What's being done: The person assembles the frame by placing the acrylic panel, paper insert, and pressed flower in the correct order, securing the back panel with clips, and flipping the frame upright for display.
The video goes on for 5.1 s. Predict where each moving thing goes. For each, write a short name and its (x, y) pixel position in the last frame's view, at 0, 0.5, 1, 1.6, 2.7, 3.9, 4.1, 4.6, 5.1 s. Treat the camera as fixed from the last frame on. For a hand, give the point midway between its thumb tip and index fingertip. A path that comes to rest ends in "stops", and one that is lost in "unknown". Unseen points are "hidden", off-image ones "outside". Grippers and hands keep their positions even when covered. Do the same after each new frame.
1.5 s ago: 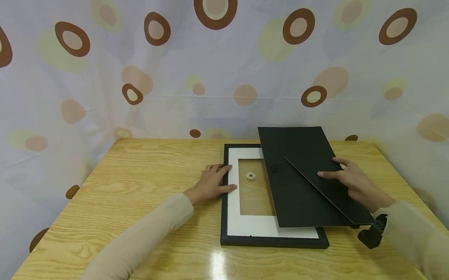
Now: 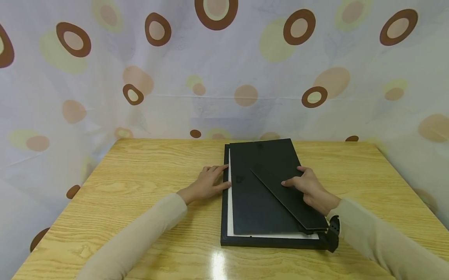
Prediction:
right hand: (294, 173) (293, 176) (292, 177) (292, 178) (287, 181) stops

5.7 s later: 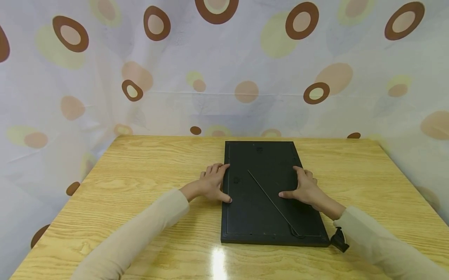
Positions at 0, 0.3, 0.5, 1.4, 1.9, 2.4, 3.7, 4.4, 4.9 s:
left hand: (236, 179) (235, 179) (235, 178) (236, 178) (236, 168) (237, 167) (239, 167) (238, 167) (243, 175)
right hand: (289, 178) (290, 178) (290, 178) (290, 178) (290, 179) (290, 179) (291, 178) (293, 174) (302, 177)

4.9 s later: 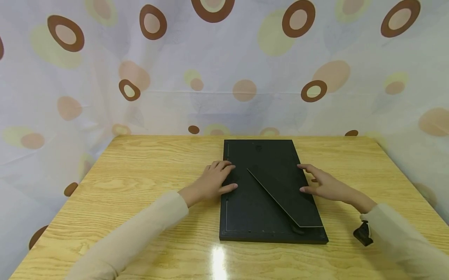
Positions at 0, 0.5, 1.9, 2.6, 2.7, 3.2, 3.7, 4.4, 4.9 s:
left hand: (241, 174) (256, 201) (257, 207) (258, 205) (258, 205) (258, 204) (258, 204) (246, 194) unknown
right hand: (300, 175) (303, 183) (302, 185) (301, 185) (301, 183) (302, 177) stops

